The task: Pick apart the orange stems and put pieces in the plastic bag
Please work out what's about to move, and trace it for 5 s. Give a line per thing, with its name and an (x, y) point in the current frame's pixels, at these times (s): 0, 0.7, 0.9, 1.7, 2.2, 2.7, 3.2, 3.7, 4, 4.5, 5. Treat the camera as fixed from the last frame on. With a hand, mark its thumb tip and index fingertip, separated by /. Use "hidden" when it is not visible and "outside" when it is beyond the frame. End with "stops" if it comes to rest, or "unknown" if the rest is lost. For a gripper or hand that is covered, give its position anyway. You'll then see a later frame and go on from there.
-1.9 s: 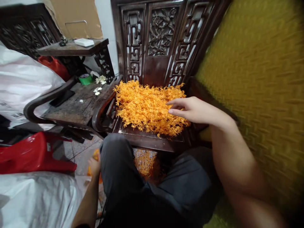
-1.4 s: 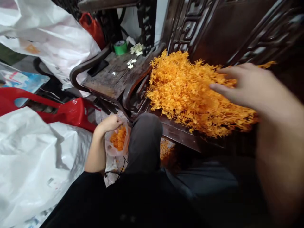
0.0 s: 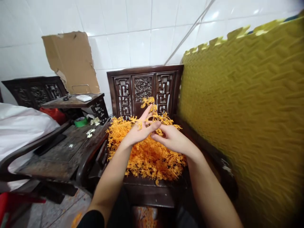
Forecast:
branching orange plastic stem: (154, 117) (160, 141) (159, 138) (162, 130) (162, 138) (158, 142) (158, 140) (162, 134) (171, 138) (165, 140) (163, 133)
right hand: (152, 135)/(152, 134) (156, 131)/(154, 133) (160, 128)/(159, 131) (164, 126)/(166, 132) (158, 136)/(165, 144) (154, 138)/(157, 146) (152, 144)/(161, 150) (164, 126)/(165, 132) (174, 118)/(175, 127) (168, 122)/(164, 118) (165, 124)/(163, 121)

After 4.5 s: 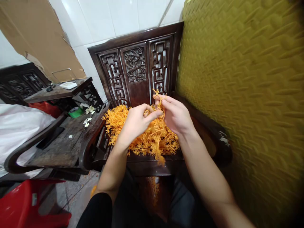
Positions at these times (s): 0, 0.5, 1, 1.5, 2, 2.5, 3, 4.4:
branching orange plastic stem: (158, 120) (156, 114) (159, 116) (167, 144) (160, 115) (163, 113) (179, 112) (184, 101)
handful of orange plastic pieces: hidden hidden hidden (147, 108) (145, 109) (138, 106) (130, 103) (143, 110)
left hand: (159, 109)/(154, 113) (161, 111)/(156, 108) (154, 99)/(152, 106) (145, 99)/(148, 102) (148, 105)/(152, 99) (159, 104)/(153, 112) (140, 95)/(131, 105) (149, 106)/(155, 101)
right hand: (160, 100)/(156, 96) (156, 103)/(156, 100) (162, 100)/(160, 105) (169, 95)/(166, 103) (162, 96)/(161, 101) (166, 93)/(164, 100) (182, 90)/(179, 97) (176, 94)/(188, 94)

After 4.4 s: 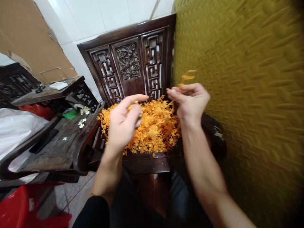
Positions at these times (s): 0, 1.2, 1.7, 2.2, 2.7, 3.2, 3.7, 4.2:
branching orange plastic stem: (177, 98) (162, 104) (169, 109) (175, 102) (168, 114) (170, 110) (173, 107) (173, 109)
handful of orange plastic pieces: (134, 109) hidden (132, 109) (121, 111) (126, 108) (130, 107) (131, 109) (121, 108)
left hand: (140, 105)/(146, 99) (147, 103)/(145, 108) (149, 106)/(142, 110) (138, 109)/(132, 113) (152, 113)/(146, 113) (144, 101)/(138, 106) (147, 106)/(140, 110) (135, 100)/(133, 110)
right hand: (169, 91)/(181, 90) (150, 104)/(154, 109) (144, 112)/(146, 111) (158, 102)/(160, 104) (149, 116)/(152, 115) (149, 110)/(154, 109) (152, 104)/(157, 102) (147, 107)/(150, 104)

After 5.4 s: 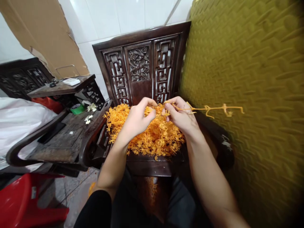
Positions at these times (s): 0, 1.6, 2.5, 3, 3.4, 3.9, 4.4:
branching orange plastic stem: (183, 110) (197, 109) (185, 123) (182, 116) (189, 119) (184, 119) (182, 114)
handful of orange plastic pieces: (147, 111) (123, 102) (144, 110) (142, 109) (112, 98) (143, 113) (142, 108)
left hand: (156, 110)/(157, 108) (130, 96)/(125, 102) (156, 108)/(152, 110) (156, 108)/(152, 109) (121, 90)/(118, 97) (159, 114)/(154, 115) (149, 99)/(144, 104)
right hand: (163, 102)/(166, 105) (183, 100)/(187, 100) (155, 113)/(155, 112) (155, 112)/(155, 115) (163, 114)/(168, 120) (155, 116)/(157, 120) (151, 121)/(155, 124)

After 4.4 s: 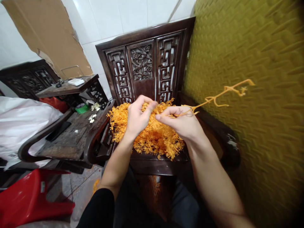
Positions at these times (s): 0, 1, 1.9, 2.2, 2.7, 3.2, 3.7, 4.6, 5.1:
branching orange plastic stem: (185, 112) hidden (198, 102) (195, 102) (186, 101) (166, 98) (196, 62) (173, 89) (161, 90)
handful of orange plastic pieces: (144, 107) (128, 111) (147, 120) (82, 157) hidden hidden hidden hidden hidden
left hand: (151, 98)/(147, 103) (145, 101)/(140, 112) (159, 123)/(151, 126) (101, 147)/(90, 158) unknown

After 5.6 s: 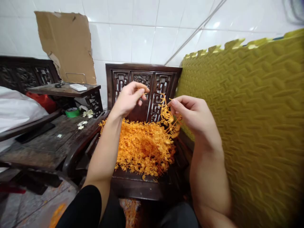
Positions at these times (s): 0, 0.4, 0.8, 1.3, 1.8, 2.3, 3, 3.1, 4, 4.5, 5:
branching orange plastic stem: (170, 117) (170, 119) (171, 121) (171, 121) (164, 116) (165, 117) (167, 123) (167, 123) (173, 116) (171, 112) (165, 115)
handful of orange plastic pieces: hidden (149, 100) (149, 100) (148, 99) (153, 97) (155, 102) (154, 108) (155, 108) (140, 95) (146, 101) (153, 108)
left hand: (143, 87)/(144, 88) (169, 104)/(159, 100) (160, 98)/(164, 102) (165, 94)/(162, 97) (170, 110)/(168, 83) (154, 105)/(157, 102) (160, 107)/(155, 109) (161, 107)/(155, 110) (149, 92)/(151, 87) (159, 90)/(148, 109) (168, 109)/(156, 116)
right hand: (168, 100)/(171, 109) (166, 103)/(169, 103) (168, 104)/(166, 99) (170, 102)/(167, 96) (166, 99)/(168, 94) (160, 105)/(160, 106) (158, 106)/(158, 109) (157, 106)/(158, 110) (176, 93)/(171, 101) (174, 99)/(168, 92) (162, 109)/(163, 96)

